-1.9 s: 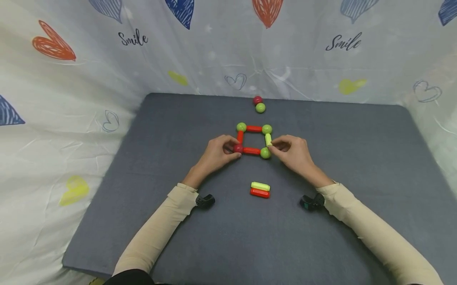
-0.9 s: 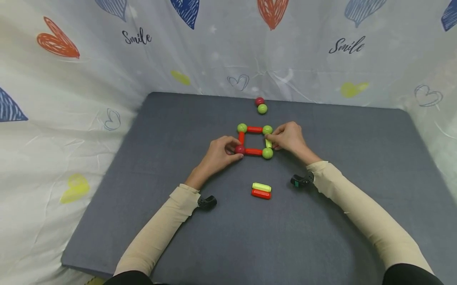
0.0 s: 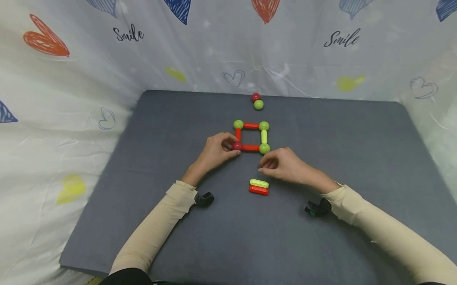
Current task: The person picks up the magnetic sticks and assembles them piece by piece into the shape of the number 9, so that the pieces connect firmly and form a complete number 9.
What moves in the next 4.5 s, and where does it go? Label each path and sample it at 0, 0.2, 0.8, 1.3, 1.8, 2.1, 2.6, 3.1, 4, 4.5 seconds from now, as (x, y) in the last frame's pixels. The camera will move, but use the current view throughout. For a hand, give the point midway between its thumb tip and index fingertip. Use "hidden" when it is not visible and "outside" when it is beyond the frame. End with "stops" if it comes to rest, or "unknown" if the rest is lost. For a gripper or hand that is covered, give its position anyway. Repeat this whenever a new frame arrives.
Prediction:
yellow-green magnetic stick: (259, 183) (258, 184) (260, 184) (268, 163) (267, 161) (266, 161) (271, 161) (271, 161) (271, 161) (270, 157)
green magnetic ball: (258, 105) (258, 105) (258, 105) (258, 105) (258, 105) (258, 105) (258, 105) (258, 105) (239, 108) (244, 149)
left hand: (237, 147) (237, 147) (237, 147) (237, 147) (237, 147) (237, 147) (238, 134) (252, 102) (240, 109) (245, 149)
right hand: (258, 170) (254, 182) (257, 182) (267, 162) (266, 159) (264, 160) (269, 159) (269, 159) (269, 159) (268, 154)

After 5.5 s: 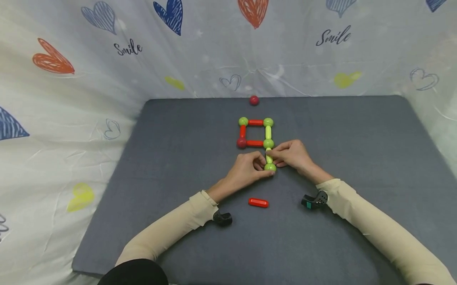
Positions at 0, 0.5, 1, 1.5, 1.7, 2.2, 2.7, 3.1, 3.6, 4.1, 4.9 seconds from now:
red magnetic stick: (258, 203) (258, 203) (258, 203) (258, 203) (256, 194) (255, 170) stops
red magnetic ball: (254, 100) (254, 100) (254, 100) (254, 100) (254, 100) (254, 100) (254, 100) (254, 100) (254, 100) (254, 100) (240, 101)
left hand: (268, 169) (268, 169) (260, 173) (257, 205) (255, 196) (254, 173) (254, 170) (248, 160) (233, 117) (248, 100) (243, 103)
right hand: (267, 153) (270, 165) (268, 171) stops

